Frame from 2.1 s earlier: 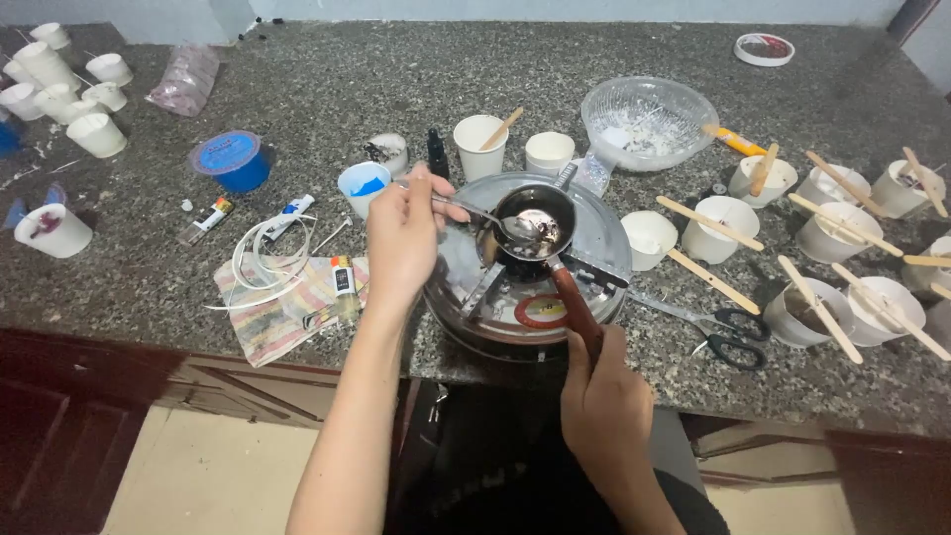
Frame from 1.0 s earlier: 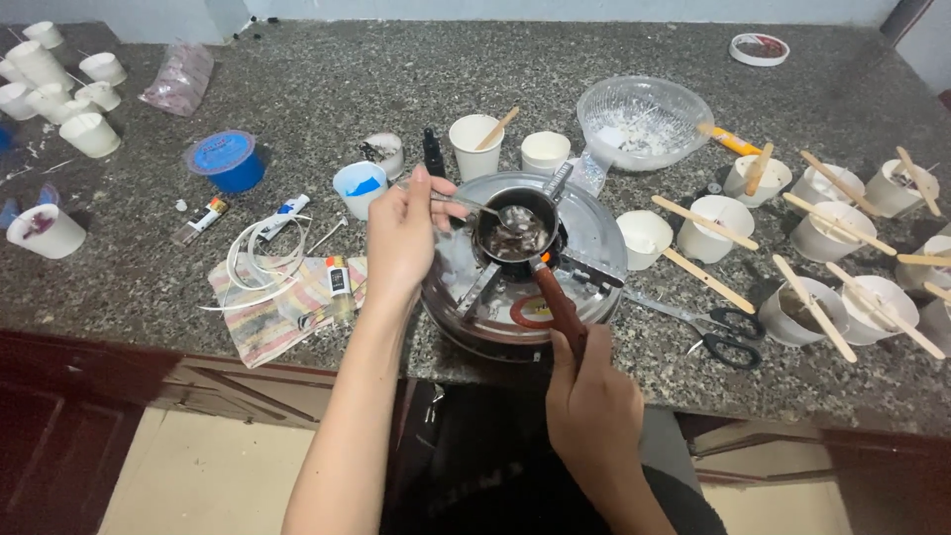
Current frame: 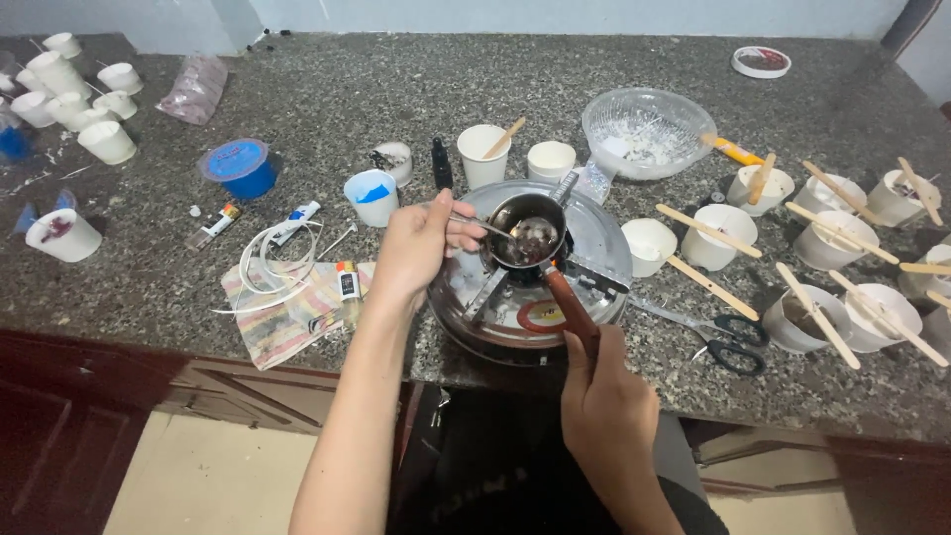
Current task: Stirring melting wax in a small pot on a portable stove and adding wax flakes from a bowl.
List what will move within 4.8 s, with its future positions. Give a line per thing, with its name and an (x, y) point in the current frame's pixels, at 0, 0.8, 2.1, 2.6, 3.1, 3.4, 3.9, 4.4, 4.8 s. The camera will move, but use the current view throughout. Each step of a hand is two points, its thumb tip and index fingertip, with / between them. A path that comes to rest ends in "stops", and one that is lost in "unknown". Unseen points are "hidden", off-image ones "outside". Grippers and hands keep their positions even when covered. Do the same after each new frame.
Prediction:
metal spoon: (487, 227) (518, 222) (518, 233) (518, 236) (516, 234) (516, 232) (507, 229) (512, 236) (511, 236)
left hand: (447, 190)/(474, 216) (495, 203)/(516, 224) (502, 216)/(511, 236) (514, 223)/(514, 237) (508, 217)/(510, 234) (504, 216)/(511, 230) (497, 210)/(508, 220) (506, 222)/(506, 241) (512, 227)/(509, 235)

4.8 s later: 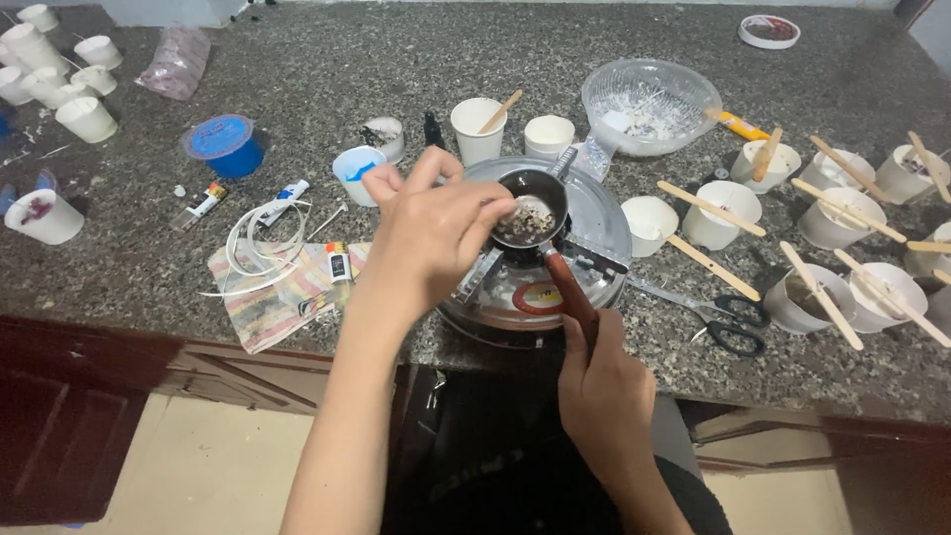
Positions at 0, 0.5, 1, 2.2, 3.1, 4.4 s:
left hand: (510, 205)/(508, 213) (512, 204)/(513, 213) (494, 191)/(494, 217) (517, 215)/(520, 219) (497, 194)/(494, 211) (498, 185)/(511, 212)

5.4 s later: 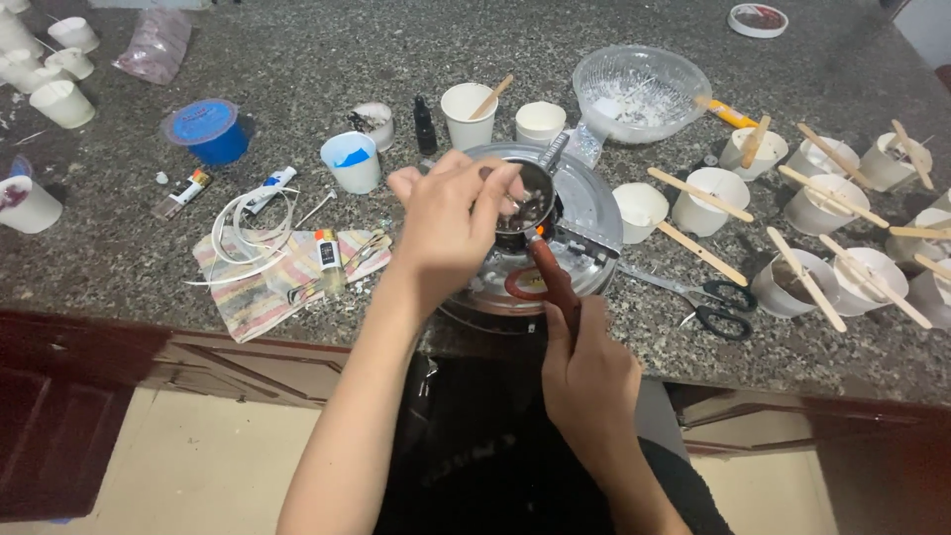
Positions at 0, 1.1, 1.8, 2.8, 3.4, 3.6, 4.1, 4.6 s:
metal spoon: (508, 208) (504, 193) (501, 198) (488, 195) (501, 198) (497, 191) (492, 195) (489, 189)
left hand: (504, 167)/(519, 212) (490, 163)/(505, 211) (487, 162)/(498, 212) (465, 151)/(490, 201) (482, 167)/(506, 194) (482, 164)/(503, 218) (475, 162)/(494, 198) (514, 168)/(524, 212)
right hand: (552, 315)/(568, 322) (552, 305)/(567, 319) (557, 304)/(572, 317) stops

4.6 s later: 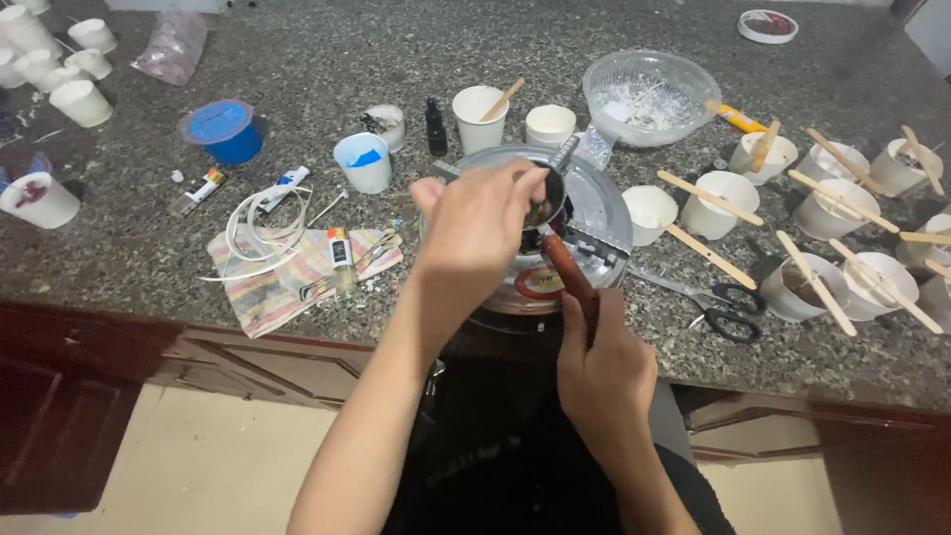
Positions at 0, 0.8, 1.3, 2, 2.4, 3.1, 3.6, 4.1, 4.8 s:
metal spoon: (501, 189) (510, 199) (520, 197) (522, 200) (505, 191) (502, 189) (505, 190) (504, 190) (524, 198)
left hand: (526, 168)/(535, 212) (513, 160)/(509, 200) (524, 166)/(516, 204) (528, 174)/(520, 214) (534, 176)/(525, 213) (540, 176)/(529, 214) (543, 183)/(536, 220) (528, 181)/(528, 221) (528, 173)/(522, 212)

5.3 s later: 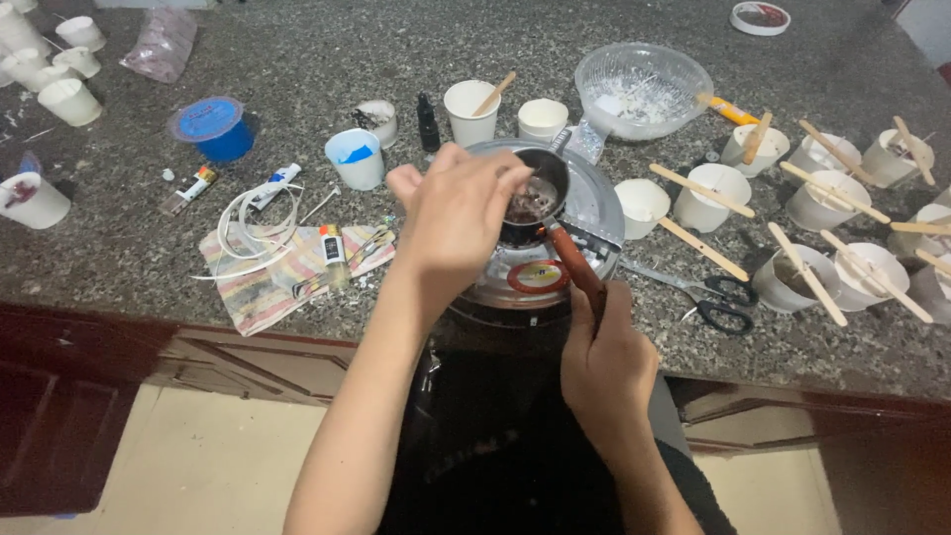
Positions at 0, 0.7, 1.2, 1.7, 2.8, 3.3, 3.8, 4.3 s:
metal spoon: (517, 195) (497, 185) (498, 184) (499, 187) (494, 187) stops
left hand: (527, 169)/(520, 206) (533, 185)/(525, 214) (538, 185)/(528, 218) (551, 189)/(534, 214) (552, 189)/(537, 217) (537, 184)/(529, 226) (527, 181)/(518, 226) (523, 182)/(521, 221)

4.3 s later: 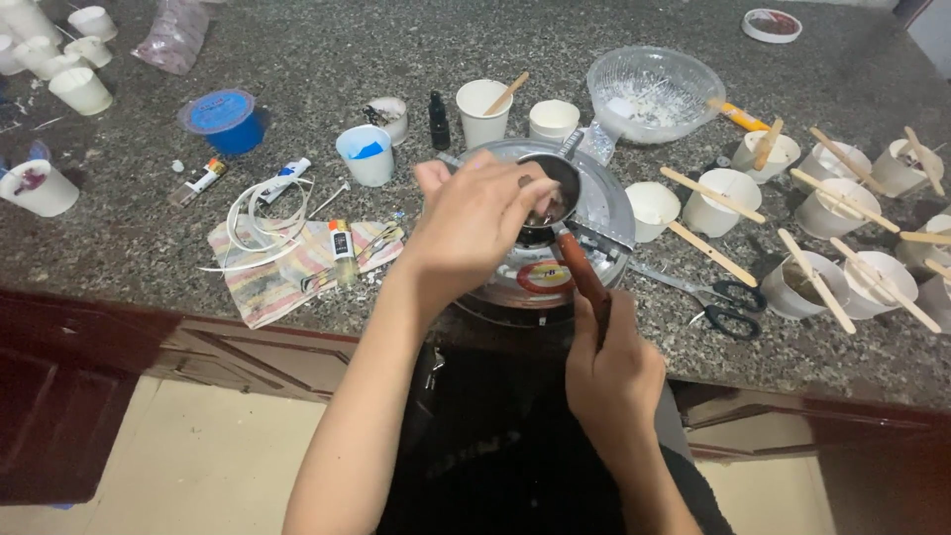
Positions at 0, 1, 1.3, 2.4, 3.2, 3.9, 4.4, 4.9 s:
metal spoon: (505, 184) (507, 182) (504, 184) (506, 183) (504, 186) (514, 196) (515, 196) (524, 202)
left hand: (538, 181)/(534, 220) (540, 176)/(536, 214) (534, 176)/(530, 218) (541, 176)/(536, 223) (534, 170)/(531, 221) (516, 157)/(512, 210) (519, 165)/(500, 224) (529, 176)/(521, 235)

